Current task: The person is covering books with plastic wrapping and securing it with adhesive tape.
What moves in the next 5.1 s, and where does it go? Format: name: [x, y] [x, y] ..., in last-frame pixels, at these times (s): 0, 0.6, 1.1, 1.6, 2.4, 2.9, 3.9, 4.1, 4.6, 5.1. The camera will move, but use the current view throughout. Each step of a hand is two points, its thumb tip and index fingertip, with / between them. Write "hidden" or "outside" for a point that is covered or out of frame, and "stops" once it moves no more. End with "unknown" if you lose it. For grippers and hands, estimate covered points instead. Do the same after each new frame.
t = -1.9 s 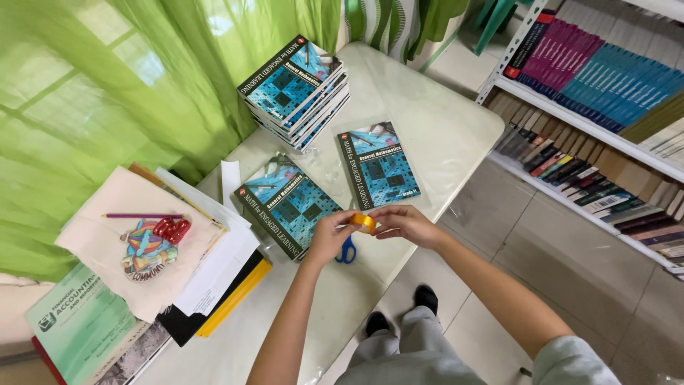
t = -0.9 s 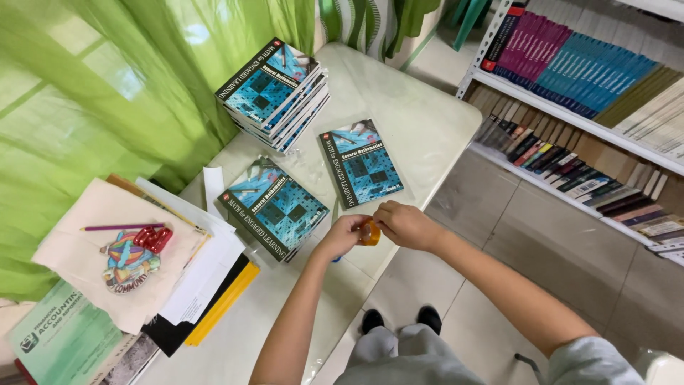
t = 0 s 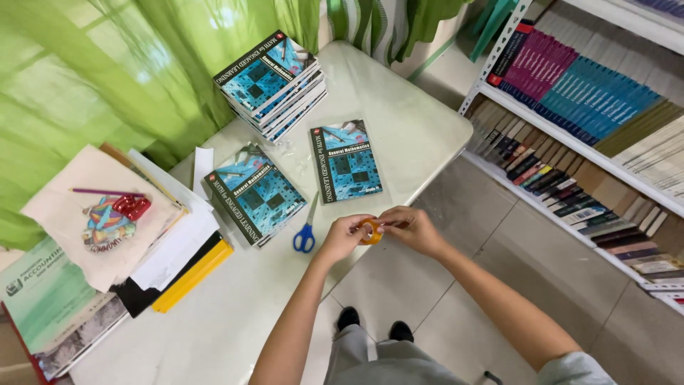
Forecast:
yellow adhesive tape roll: [370, 231] [388, 240] [386, 247] [363, 245] [342, 239] [343, 242] [345, 228] [344, 229] [342, 233] [345, 234]
left hand: [370, 227]/[375, 218] [385, 235]/[387, 227] [384, 242]/[387, 235] [362, 239]/[365, 234] [342, 235]/[348, 229] [344, 239]/[350, 233] [342, 233]/[343, 220] stops
right hand: [383, 229]/[377, 220] [398, 237]/[393, 230] [396, 243]/[390, 235] [372, 243]/[368, 233] [350, 237]/[351, 229] [352, 235]/[350, 231] [362, 226]/[348, 225] [357, 227]/[347, 228] [357, 228]/[344, 230] [356, 234]/[346, 233]

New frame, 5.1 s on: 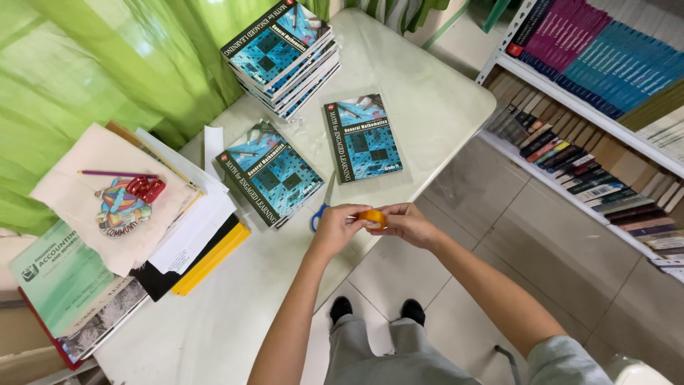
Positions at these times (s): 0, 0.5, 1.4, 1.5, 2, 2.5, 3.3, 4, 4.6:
yellow adhesive tape roll: [372, 218] [371, 222] [365, 227] [364, 227] [360, 223] [369, 235] [381, 232] [394, 280] [390, 273]
left hand: [367, 222]/[371, 207] [367, 224]/[369, 208] [365, 225]/[369, 218] [363, 223]/[368, 217] [360, 218]/[363, 220] [362, 239]/[359, 229] [391, 241]/[381, 234] [389, 266]/[396, 283] [386, 267]/[392, 282]
right hand: [383, 218]/[372, 217] [385, 212]/[372, 218] [377, 222]/[375, 218] [377, 221]/[375, 217] [377, 218]/[378, 215] [377, 226]/[377, 219] [393, 215]/[392, 212] [378, 242]/[377, 242] [374, 235]/[373, 222]

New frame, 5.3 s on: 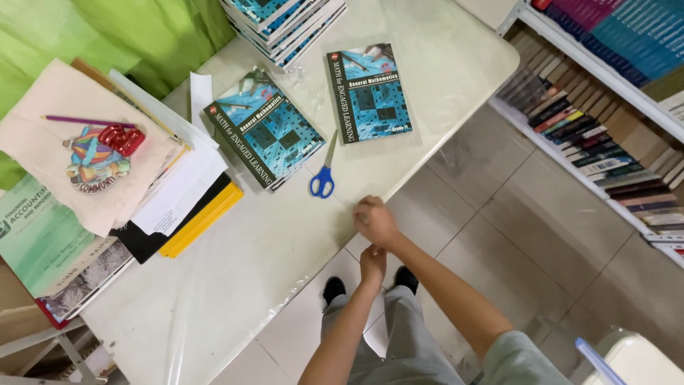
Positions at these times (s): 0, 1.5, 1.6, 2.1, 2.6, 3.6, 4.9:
blue-handled scissors: [325, 169] [325, 169] [325, 169] [325, 169] [325, 169] [340, 190] [421, 224]
left hand: [383, 245]/[387, 252] [378, 244]/[381, 245] [379, 242]/[383, 245] [388, 242]/[390, 246] [383, 245]/[386, 250] [386, 238]/[386, 239] [380, 237]/[381, 235]
right hand: [357, 219]/[355, 215] [366, 231]/[361, 231] [372, 236]/[368, 235] [395, 212]/[393, 206] [369, 200]/[365, 193] [355, 200]/[362, 198] [427, 239]/[451, 229]

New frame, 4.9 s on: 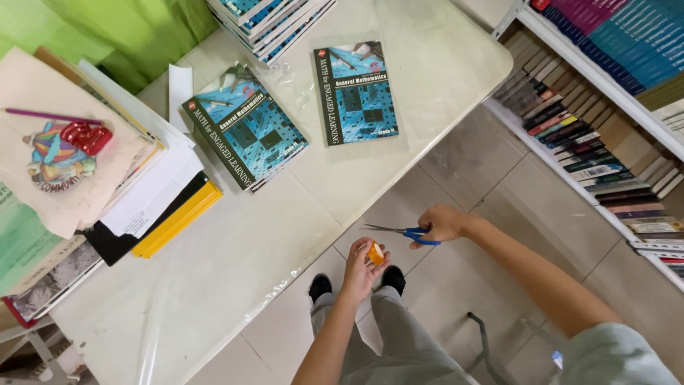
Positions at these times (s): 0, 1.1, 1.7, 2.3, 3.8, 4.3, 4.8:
yellow adhesive tape roll: [375, 253] [378, 229] [384, 224] [390, 227] [383, 241] [388, 242] [389, 242]
blue-handled scissors: [408, 232] [426, 221] [397, 178] [386, 184] [357, 184] [423, 209] [421, 217]
left hand: [367, 243]/[368, 241] [379, 221]/[379, 213] [386, 216]/[383, 208] [398, 238]/[397, 228] [386, 233]/[385, 239] [381, 231]/[380, 229] [381, 232]/[381, 230]
right hand: [413, 248]/[438, 238] [430, 241]/[436, 240] [385, 202]/[391, 198] [381, 208]/[386, 200] [370, 195]/[377, 183] [429, 216]/[444, 220] [430, 224]/[448, 224]

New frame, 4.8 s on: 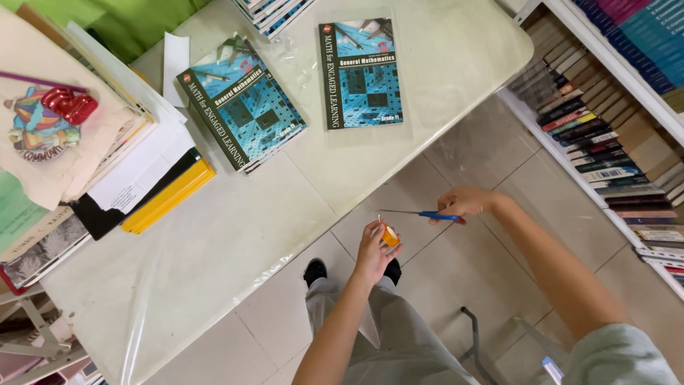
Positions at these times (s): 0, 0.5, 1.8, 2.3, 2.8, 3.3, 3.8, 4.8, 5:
yellow adhesive tape roll: [389, 236] [391, 237] [399, 230] [396, 231] [400, 220] [396, 211] [387, 224] stops
blue-handled scissors: [424, 214] [422, 215] [407, 189] [397, 186] [404, 173] [384, 173] [357, 180] [417, 185] [432, 205]
left hand: [382, 226]/[382, 224] [385, 226]/[386, 224] [405, 224]/[402, 219] [402, 225]/[399, 221] [402, 216]/[401, 217] [402, 223]/[397, 214] [388, 221]/[388, 229] [393, 216]/[385, 211] [390, 216]/[386, 212]
right hand: [433, 222]/[452, 223] [431, 224]/[451, 222] [407, 214]/[413, 204] [399, 210]/[403, 201] [399, 198]/[404, 188] [398, 192]/[400, 183] [377, 189]/[375, 175] [421, 201]/[437, 202] [435, 218]/[461, 219]

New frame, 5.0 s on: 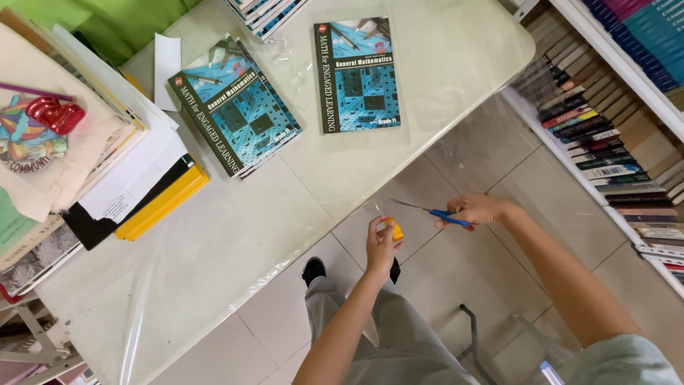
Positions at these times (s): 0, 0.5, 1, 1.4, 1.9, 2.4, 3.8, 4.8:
yellow adhesive tape roll: [392, 230] [392, 232] [396, 242] [408, 236] [403, 238] [402, 233] [355, 257] [349, 253]
blue-handled scissors: [434, 213] [419, 217] [441, 219] [426, 196] [408, 198] [407, 188] [325, 204] [388, 253]
left hand: [391, 222]/[387, 217] [385, 222]/[386, 220] [395, 229]/[395, 228] [411, 233]/[409, 223] [412, 237]/[403, 217] [411, 246]/[409, 237] [356, 244]/[344, 243] [343, 241]/[347, 241]
right hand: [437, 227]/[463, 227] [426, 231]/[451, 227] [447, 233]/[472, 233] [421, 228]/[428, 219] [415, 222]/[416, 219] [407, 216]/[412, 209] [346, 215]/[344, 196] [388, 273]/[413, 275]

